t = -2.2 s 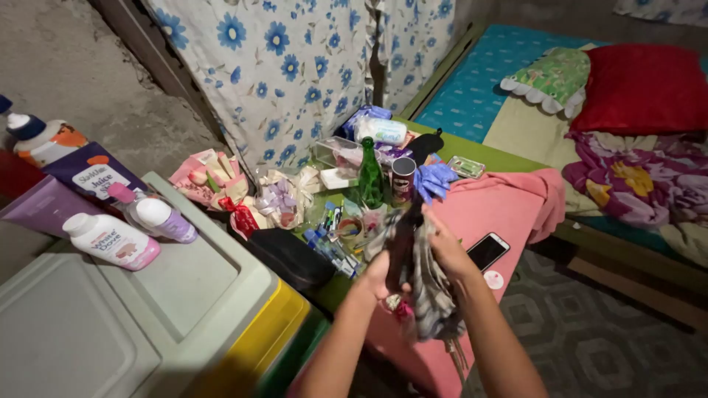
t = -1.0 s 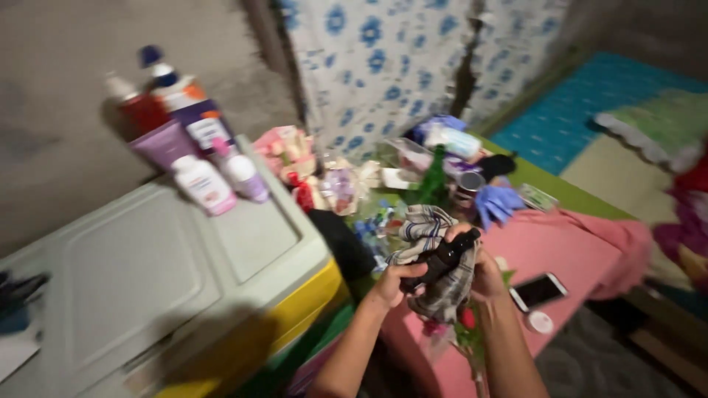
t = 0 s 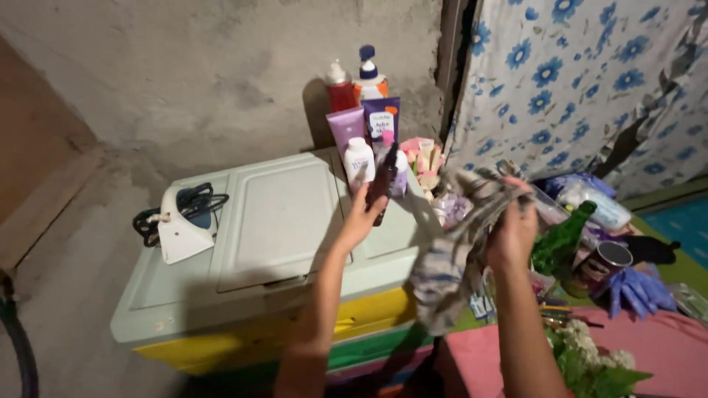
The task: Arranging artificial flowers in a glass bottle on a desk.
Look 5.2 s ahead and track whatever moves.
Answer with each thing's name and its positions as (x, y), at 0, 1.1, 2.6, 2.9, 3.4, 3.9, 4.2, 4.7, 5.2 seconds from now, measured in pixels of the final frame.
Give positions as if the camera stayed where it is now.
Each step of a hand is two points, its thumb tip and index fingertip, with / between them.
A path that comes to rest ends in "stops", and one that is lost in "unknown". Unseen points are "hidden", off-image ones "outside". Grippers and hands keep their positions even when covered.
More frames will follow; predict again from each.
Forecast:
dark spray bottle: (383, 182) (377, 178) (346, 184) stops
striped gray cloth: (459, 245) (435, 225) outside outside outside outside (539, 377) (535, 368) (518, 391)
left hand: (384, 200)/(374, 182) (384, 204)/(369, 192) (535, 352)/(523, 354) outside (486, 392)/(480, 386) (473, 365)/(471, 356) (478, 356)/(476, 345) (475, 342)/(474, 327) (493, 361)/(484, 346)
right hand: (509, 193)/(509, 182) (430, 223)/(430, 208) outside outside outside/(555, 394) outside/(556, 383) (549, 364)/(570, 348) (543, 353)/(555, 338) outside/(547, 382)

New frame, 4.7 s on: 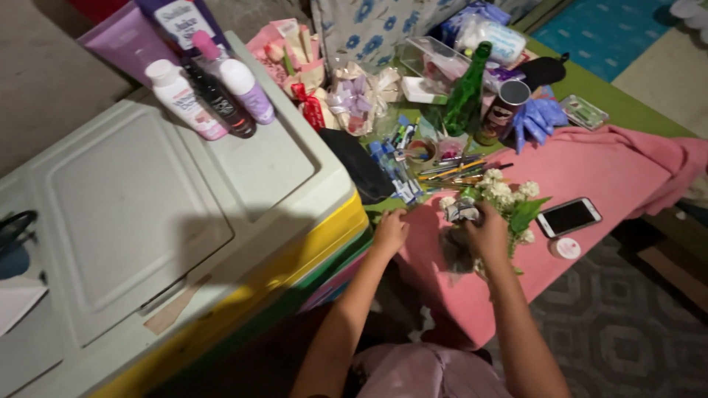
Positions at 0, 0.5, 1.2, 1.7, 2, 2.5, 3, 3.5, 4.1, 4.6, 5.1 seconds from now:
striped gray cloth: (461, 234) (449, 251) (435, 260) (529, 277) (495, 298) (485, 295) (490, 295) (483, 285) (499, 272) (482, 289) (502, 295)
large white artificial flower bunch: (476, 199) (476, 199) (476, 199) (476, 199) (476, 199) (467, 198) (481, 194) (503, 191) (504, 183) (432, 158) (453, 138)
small white artificial flower bunch: (514, 210) (514, 210) (514, 210) (514, 210) (514, 210) (514, 210) (501, 205) (522, 202) (543, 186) (497, 208) (500, 220)
red artificial rose: (477, 236) (477, 236) (477, 236) (477, 236) (477, 236) (477, 236) (466, 213) (479, 202) (475, 194) (423, 175) (438, 159)
left hand: (409, 225)/(406, 212) (426, 233)/(416, 223) (362, 209)/(346, 205) (424, 257)/(416, 261) (432, 248)/(422, 238) (467, 282)/(455, 292) (460, 252)/(461, 262) (468, 263)/(468, 257) (430, 243)/(426, 233) (410, 232)/(403, 224) (426, 223)/(418, 213)
right hand: (466, 220)/(474, 204) (469, 253)/(470, 235) (454, 272)/(451, 249) (558, 263)/(544, 258) (497, 284)/(495, 281) (484, 284)/(488, 283) (491, 280)/(490, 279) (486, 259)/(476, 259) (497, 256)/(495, 254) (482, 272)/(491, 280) (487, 257)/(501, 261)

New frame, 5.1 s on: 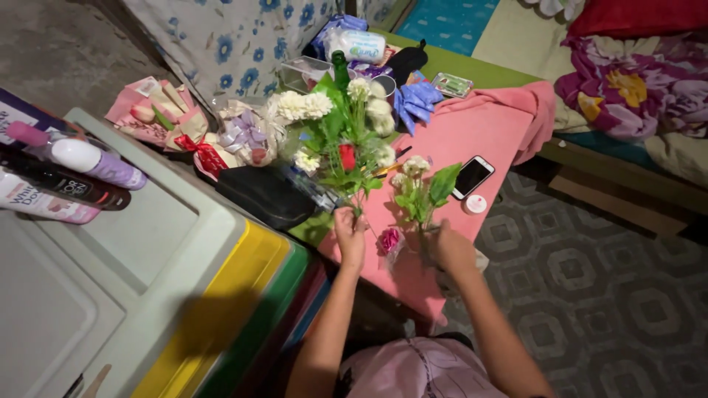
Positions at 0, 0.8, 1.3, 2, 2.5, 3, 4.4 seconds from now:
striped gray cloth: (451, 260) (400, 275) (410, 258) (430, 244) (569, 131) (620, 192) (626, 246)
large white artificial flower bunch: (332, 135) (335, 138) (353, 145) (367, 125) (467, 175) (551, 181) (549, 167)
red artificial rose: (347, 156) (346, 155) (410, 115) (408, 140) (406, 167) stops
left hand: (363, 217)/(353, 210) (375, 207)/(365, 199) (359, 211)/(352, 202) (349, 195)/(353, 194) (404, 209)/(410, 191) (466, 208)/(465, 193) (461, 203)/(469, 170)
right hand: (427, 230)/(442, 229) (386, 245)/(385, 249) (415, 223)/(412, 222) (435, 235)/(437, 224) (566, 170)/(582, 148) (647, 172)/(646, 160) (648, 237)/(649, 240)

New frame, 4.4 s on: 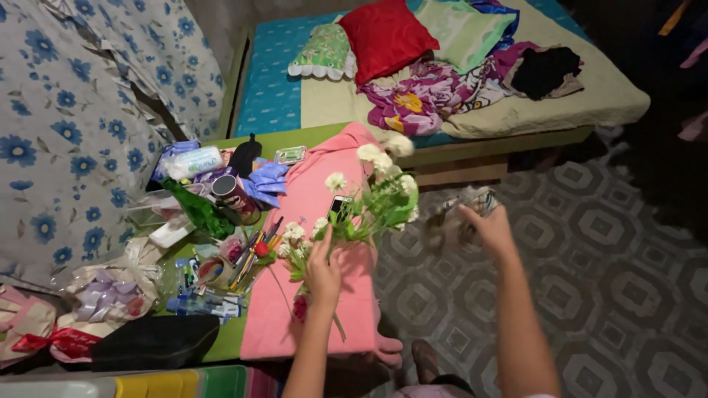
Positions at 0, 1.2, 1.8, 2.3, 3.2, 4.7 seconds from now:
striped gray cloth: (459, 218) (387, 179) (435, 176) (413, 214) (387, 234) (359, 231)
green glass bottle: (197, 208) (197, 208) (197, 208) (197, 208) (197, 208) (165, 209)
large white artificial flower bunch: (376, 193) (373, 233) (334, 228) (372, 239) (262, 282) (245, 281)
left hand: (339, 252)/(328, 223) (319, 277)/(321, 256) (292, 281)/(287, 270) (316, 283)/(313, 271) (269, 336)/(264, 329) (227, 224)/(198, 227)
right hand: (464, 205)/(468, 206) (395, 189)/(397, 203) (442, 169)/(436, 165) (421, 188)/(416, 199) (393, 208)/(385, 212) (366, 226)/(369, 222)

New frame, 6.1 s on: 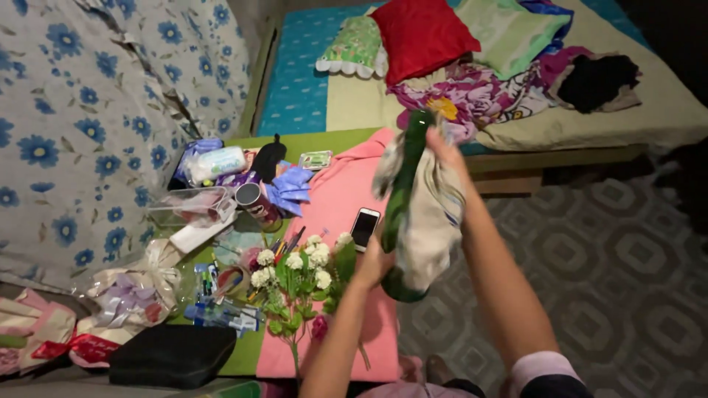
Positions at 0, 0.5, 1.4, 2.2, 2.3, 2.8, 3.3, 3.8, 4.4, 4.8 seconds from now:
striped gray cloth: (426, 216) (402, 245) (411, 247) (455, 205) (443, 189) (409, 242) (408, 278) (407, 260) (414, 273) (401, 264)
green glass bottle: (405, 205) (382, 187) (384, 179) (419, 226) (417, 209) (361, 182) (358, 202) (287, 215) (314, 195) (310, 185)
left hand: (405, 247)/(398, 214) (386, 226)/(374, 201) (386, 233)/(375, 206) (408, 266)/(403, 228) (416, 260)/(404, 218) (382, 229)/(357, 205) (402, 246)/(352, 221) (342, 234)/(309, 223) (349, 227)/(322, 217) (345, 227)/(317, 214)
right hand: (425, 134)/(421, 140) (397, 237)/(407, 211) (402, 202)/(418, 169) (457, 118)/(447, 122) (455, 115)/(451, 128) (407, 242)/(409, 229) (419, 233)/(396, 238) (426, 235)/(410, 237) (423, 251)/(417, 255) (408, 242)/(403, 247)

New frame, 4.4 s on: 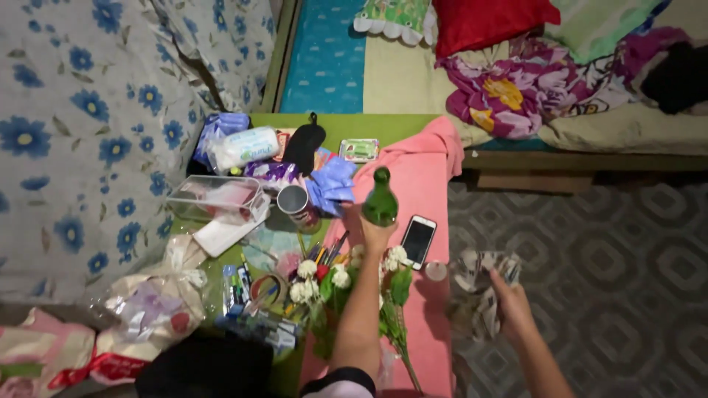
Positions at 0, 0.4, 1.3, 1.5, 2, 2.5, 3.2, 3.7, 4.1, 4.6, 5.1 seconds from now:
striped gray cloth: (479, 293) (465, 281) (443, 296) (455, 282) (455, 213) (453, 192) (466, 212) (456, 239) (471, 228) (437, 230) (521, 222)
green glass bottle: (381, 201) (381, 198) (404, 237) stops
large white artificial flower bunch: (321, 293) (321, 293) (318, 279) (324, 284) (407, 276) (432, 265) (419, 234) (401, 212) (410, 209) (405, 206) (337, 48)
left hand: (397, 220)/(366, 205) (395, 222)/(364, 206) (330, 331)/(305, 321) (322, 347)/(304, 331) (353, 326)/(351, 303) (362, 313)/(364, 296) (373, 302)/(375, 305) (371, 284)/(375, 290) (369, 276)/(375, 284) (374, 273)/(379, 278) (381, 152)/(377, 138)
right hand: (494, 271)/(483, 272) (478, 259)/(467, 260) (450, 265)/(439, 263) (461, 252)/(449, 252) (446, 204)/(441, 211) (474, 192)/(455, 191) (462, 205)/(447, 211) (467, 214)/(444, 214) (508, 199)/(482, 193) (462, 206)/(456, 193) (540, 199)/(532, 199)

